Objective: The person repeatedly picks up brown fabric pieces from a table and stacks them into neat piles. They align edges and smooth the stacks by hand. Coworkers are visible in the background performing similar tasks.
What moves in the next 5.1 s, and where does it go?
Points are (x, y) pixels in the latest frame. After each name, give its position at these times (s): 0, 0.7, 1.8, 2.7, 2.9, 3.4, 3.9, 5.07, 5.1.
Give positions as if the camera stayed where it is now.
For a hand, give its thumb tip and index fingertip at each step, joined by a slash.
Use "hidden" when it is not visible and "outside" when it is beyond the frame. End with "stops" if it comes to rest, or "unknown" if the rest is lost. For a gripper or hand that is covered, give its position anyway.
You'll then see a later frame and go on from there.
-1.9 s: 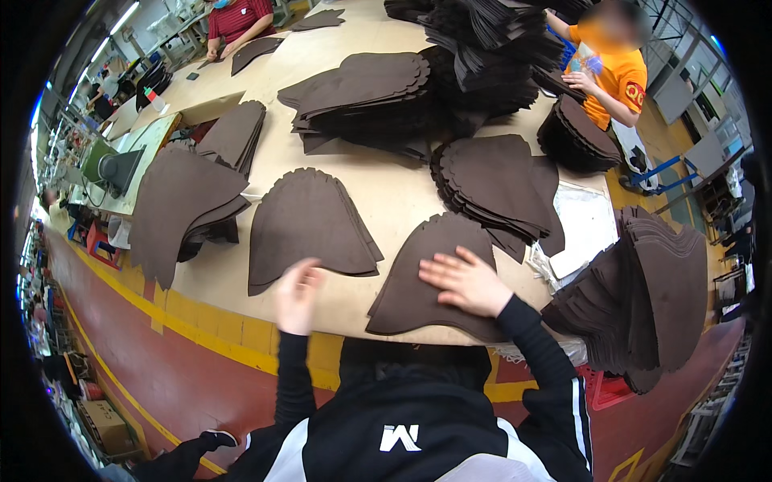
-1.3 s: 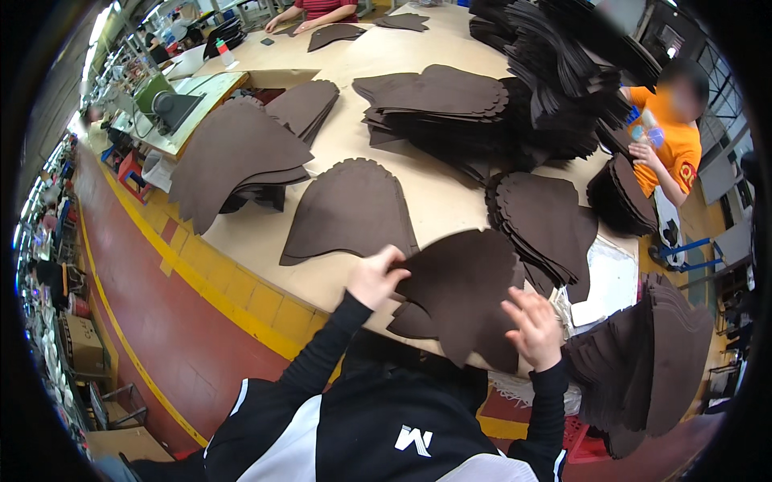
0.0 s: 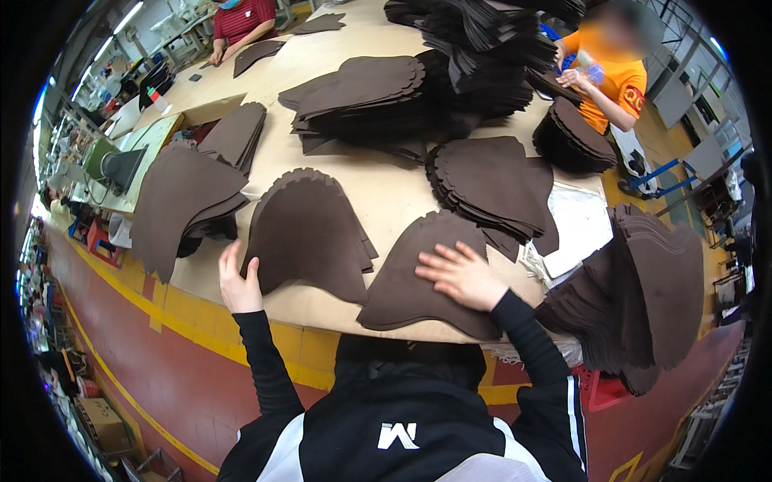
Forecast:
brown scalloped fabric piece: (429, 277) (416, 268) (302, 234) hidden hidden hidden hidden hidden hidden
brown scalloped fabric piece: hidden hidden (439, 269) (298, 234) (298, 234) hidden hidden hidden hidden
brown scalloped fabric piece: hidden hidden hidden (436, 278) (427, 270) (298, 230) (298, 230) hidden hidden
brown scalloped fabric piece: hidden hidden hidden hidden hidden (435, 284) (436, 279) (299, 239) (299, 239)
left hand: (251, 258)/(238, 242) (352, 268)/(346, 262) (397, 291)/(396, 260) (393, 298)/(380, 271) (374, 288)/(368, 272) (381, 294)/(364, 270) (403, 307)/(379, 281) (389, 298)/(372, 273) (398, 302)/(378, 275)
right hand: (437, 287)/(420, 269) (477, 306)/(468, 280) (464, 289)/(457, 264) (452, 242)/(446, 216) (446, 312)/(432, 287) (440, 247)/(430, 226) (469, 312)/(459, 286) (435, 261)/(424, 241) (436, 251)/(426, 230)

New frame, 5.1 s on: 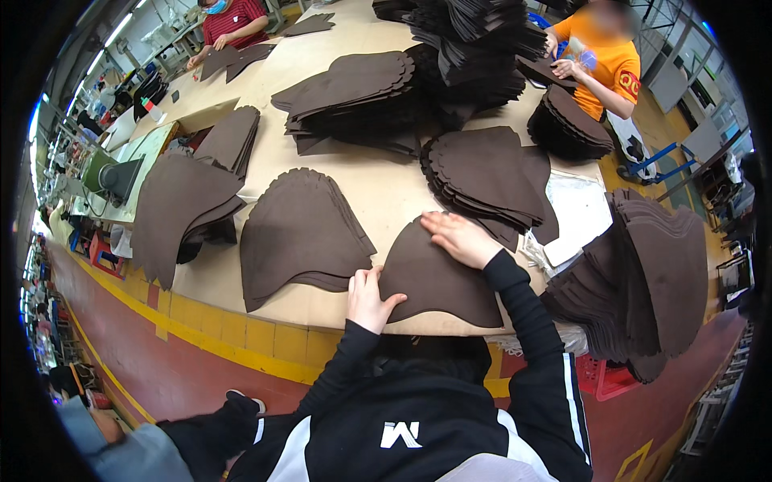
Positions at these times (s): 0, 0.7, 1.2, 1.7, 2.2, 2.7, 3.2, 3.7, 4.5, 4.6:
stack of brown fabric pieces: (302, 236) (302, 236) (302, 236) (302, 236) (302, 236) (302, 236) (302, 236) (315, 230) (340, 273) (337, 274)
brown scalloped fabric piece: (434, 272) (311, 234) (299, 235) (299, 235) hidden hidden hidden hidden hidden hidden
brown scalloped fabric piece: hidden (431, 267) (430, 264) (429, 259) (293, 227) (293, 227) (293, 227) hidden hidden hidden
brown scalloped fabric piece: hidden hidden hidden hidden (427, 244) (431, 242) (451, 244) (302, 227) hidden hidden
left hand: (398, 293)/(378, 267) (260, 261)/(252, 243) (397, 292)/(378, 263) (380, 279)/(372, 258) (383, 281)/(375, 259) (411, 285)/(401, 268) (422, 268)/(413, 251) (273, 255)/(250, 244) (308, 270)/(295, 260) (299, 269)/(294, 261)
right hand: (434, 240)/(424, 220) (455, 301)/(442, 277) (439, 246)/(432, 223) (472, 246)/(475, 227) (428, 253)/(436, 236) (449, 285)/(438, 253) (488, 313)/(454, 283) (384, 183)/(389, 167) (367, 256)/(387, 200) (364, 265)/(383, 202)

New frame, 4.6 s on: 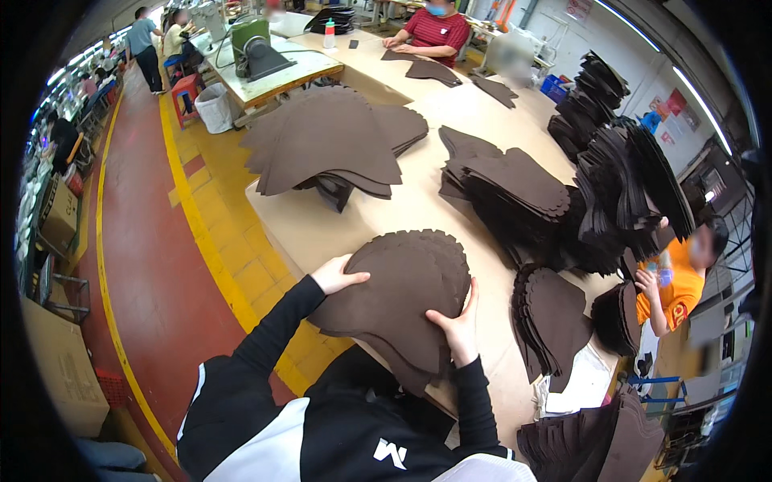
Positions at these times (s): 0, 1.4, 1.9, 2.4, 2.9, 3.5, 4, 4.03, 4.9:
stack of brown fabric pieces: (396, 304) (429, 316) (444, 328) (654, 399) (634, 447) hidden hidden hidden (630, 443)
stack of brown fabric pieces: (550, 318) (550, 318) (550, 318) (550, 318) (550, 318) (550, 318) (550, 302) (550, 301) (521, 325)
left hand: (370, 275)/(364, 263) (391, 297)/(395, 272) (416, 289)/(416, 279) (449, 288)/(453, 285) (443, 297)/(451, 294) (464, 313)/(470, 309) (467, 308)/(472, 304) (467, 308)/(472, 304) (455, 292)/(463, 280)
right hand: (429, 315)/(473, 281) (454, 353)/(476, 338) (447, 383)/(486, 353) (631, 441)/(642, 431) (629, 443)/(628, 442) (641, 407)/(634, 391) (569, 310)/(583, 317) (569, 312)/(582, 319) (541, 352)/(534, 355)

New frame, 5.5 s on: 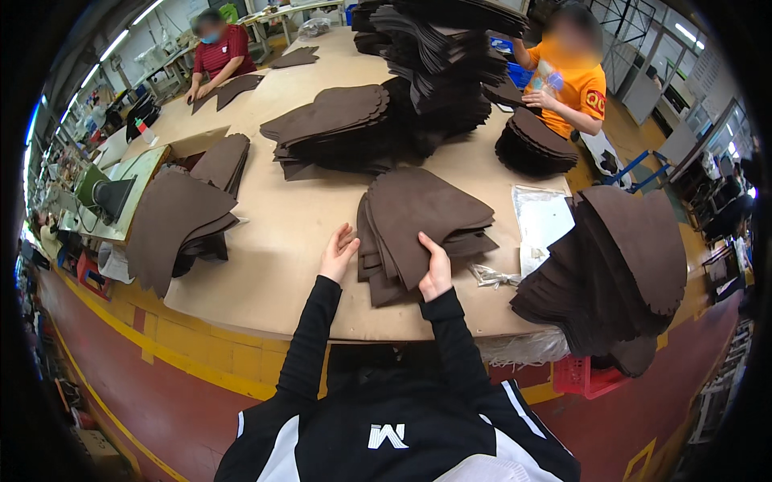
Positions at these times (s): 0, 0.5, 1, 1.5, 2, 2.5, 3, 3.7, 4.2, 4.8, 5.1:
stack of brown fabric pieces: (420, 229) (408, 252) (427, 251) (417, 269) stops
brown scalloped fabric piece: hidden hidden hidden (425, 249) (416, 250) (412, 281) (287, 249) hidden hidden hidden hidden
brown scalloped fabric piece: hidden hidden hidden hidden hidden hidden (411, 278) (316, 258) (286, 251) stops
brown scalloped fabric piece: hidden hidden hidden hidden hidden hidden hidden (422, 270) (417, 276) (415, 275) (393, 273)
left hand: (357, 240)/(348, 225) (376, 298)/(357, 249) (354, 246)/(351, 231) (379, 287)/(364, 270) (371, 278)/(362, 275) (339, 289)/(338, 277) (278, 280)/(274, 266) (255, 263)/(252, 255) (376, 303)/(358, 276) (362, 290)/(347, 280) (328, 274)/(319, 275)
right hand: (420, 235)/(415, 231) (446, 267)/(438, 249) (440, 282)/(420, 274) (406, 305)/(396, 279) (434, 201)/(429, 189) (465, 243)/(468, 221) (417, 284)/(402, 263) (425, 330)/(410, 305) (457, 237)/(454, 213) (467, 267)/(467, 242) (425, 325)/(414, 297)

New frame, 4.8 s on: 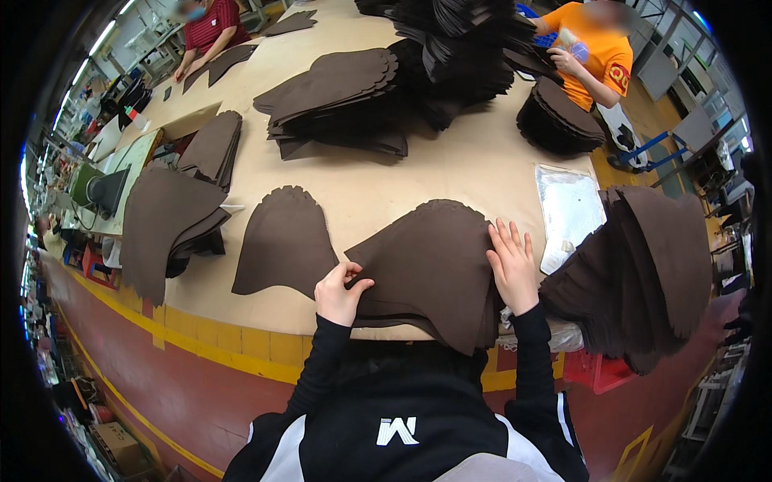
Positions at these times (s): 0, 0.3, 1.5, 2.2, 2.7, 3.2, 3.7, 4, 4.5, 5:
brown scalloped fabric piece: (429, 268) (404, 265) (285, 241) hidden hidden hidden hidden hidden hidden hidden
brown scalloped fabric piece: hidden hidden (417, 263) (286, 241) (286, 241) hidden hidden hidden hidden hidden
brown scalloped fabric piece: hidden hidden hidden (425, 266) (426, 267) (281, 245) (281, 245) hidden hidden hidden
brown scalloped fabric piece: hidden hidden hidden hidden hidden (423, 271) (392, 265) (287, 247) stops
left hand: (370, 281)/(354, 270) (333, 264)/(324, 265) (348, 282)/(345, 269) (361, 289)/(353, 268) (352, 271)/(357, 249) (242, 262)/(223, 242) (324, 262)/(319, 251) (243, 269)/(230, 251) (392, 297)/(372, 274) (376, 287)/(371, 271)
right hand: (486, 257)/(486, 229) (439, 323)/(428, 293) (425, 333)/(412, 306) (463, 228)/(459, 205) (456, 302)/(451, 274) (442, 274)/(434, 248) (446, 324)/(436, 293) (438, 286)/(429, 264) (480, 284)/(477, 260) (416, 321)/(402, 298)

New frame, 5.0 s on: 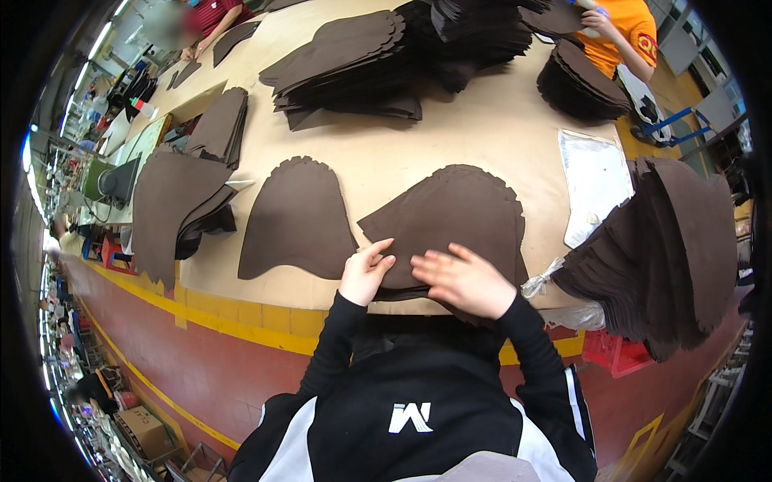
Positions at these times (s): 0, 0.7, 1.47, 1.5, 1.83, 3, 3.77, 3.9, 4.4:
brown scalloped fabric piece: (449, 234) (290, 224) (290, 224) (290, 224) (290, 224) hidden hidden hidden hidden
brown scalloped fabric piece: hidden (448, 235) (450, 238) (449, 238) (362, 224) hidden hidden hidden hidden
brown scalloped fabric piece: hidden hidden hidden hidden hidden (444, 235) (306, 223) (293, 225) (293, 225)
left hand: (391, 258)/(387, 242) (261, 245)/(249, 228) (399, 272)/(386, 251) (399, 273)/(387, 252) (298, 246)/(292, 227) (256, 249)/(241, 228) (258, 256)/(247, 247) (247, 257)/(232, 244) (404, 266)/(390, 249)
right hand: (433, 295)/(418, 270) (456, 303)/(446, 277) (478, 267)/(475, 236) (482, 256)/(481, 226) (444, 299)/(432, 262) (466, 215)/(462, 186) (443, 299)/(430, 264) (445, 272)/(436, 239) (491, 273)/(496, 234)

